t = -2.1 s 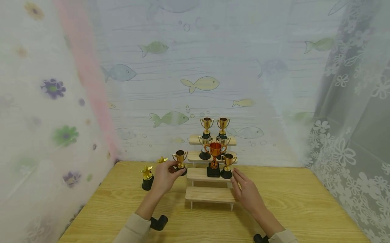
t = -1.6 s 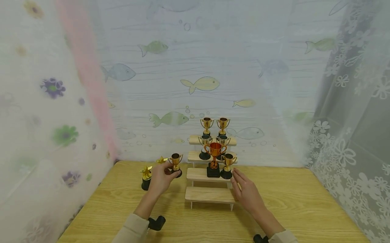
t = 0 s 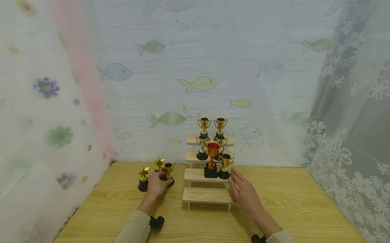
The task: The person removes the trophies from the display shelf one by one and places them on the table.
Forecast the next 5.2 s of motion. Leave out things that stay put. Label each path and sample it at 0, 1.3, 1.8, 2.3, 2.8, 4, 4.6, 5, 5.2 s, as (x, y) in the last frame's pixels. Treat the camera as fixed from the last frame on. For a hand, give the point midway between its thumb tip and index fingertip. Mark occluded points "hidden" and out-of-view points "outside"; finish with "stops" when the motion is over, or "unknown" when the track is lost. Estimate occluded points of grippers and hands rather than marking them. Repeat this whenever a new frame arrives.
left hand: (168, 176) (166, 182) (169, 183) (177, 179) (187, 173) (209, 167) (213, 167) stops

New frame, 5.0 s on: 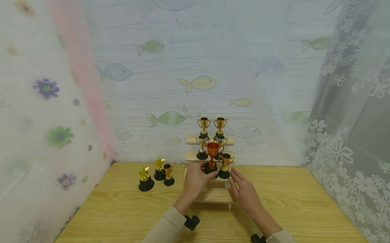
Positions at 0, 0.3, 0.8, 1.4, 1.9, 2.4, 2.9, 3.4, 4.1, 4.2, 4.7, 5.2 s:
red-orange cup trophy with square base: (212, 160) (212, 160) (209, 160) (205, 159) (200, 160) (193, 160) (187, 161) (180, 163) (169, 170) (167, 170) (159, 174) (158, 177)
left hand: (213, 166) (212, 167) (210, 166) (206, 167) (201, 167) (194, 169) (188, 171) (182, 172) (170, 178) (168, 179) (162, 183) (158, 184)

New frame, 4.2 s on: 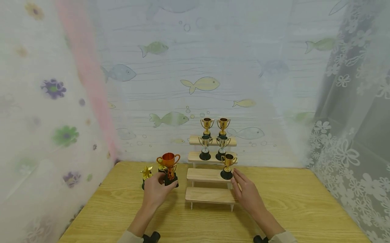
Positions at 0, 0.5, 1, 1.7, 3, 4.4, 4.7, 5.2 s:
red-orange cup trophy with square base: (170, 170) (162, 174) (161, 177) (159, 179) stops
left hand: (171, 178) (165, 183) (161, 184) (160, 187) (165, 189) (209, 176) (216, 173) (222, 170)

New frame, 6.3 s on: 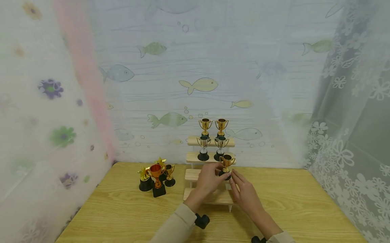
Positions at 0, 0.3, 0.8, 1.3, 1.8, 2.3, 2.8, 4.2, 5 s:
small gold cup trophy: (226, 167) (226, 167) (226, 167) (224, 167) (221, 166) (215, 168) (207, 169) (184, 175) (169, 183)
left hand: (226, 170) (226, 170) (225, 170) (224, 170) (221, 170) (216, 174) (208, 174) (185, 180) (170, 187)

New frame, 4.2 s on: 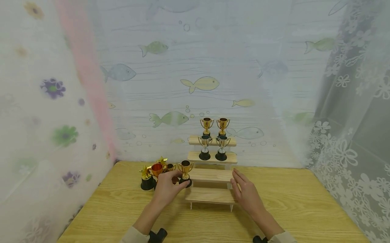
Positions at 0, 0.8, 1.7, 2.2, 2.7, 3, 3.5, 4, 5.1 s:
small gold cup trophy: (185, 174) (170, 182) (151, 189) (147, 190) stops
left hand: (186, 179) (171, 186) (152, 194) (147, 195) (147, 196) (147, 197) (146, 204) (160, 204) (189, 175)

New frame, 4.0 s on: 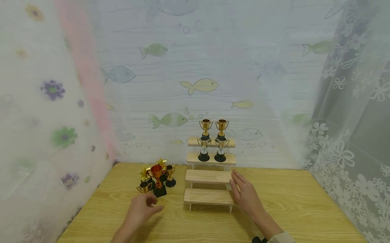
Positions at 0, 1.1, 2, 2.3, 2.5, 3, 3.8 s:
left hand: (159, 205) (188, 176) (200, 161) (203, 156) stops

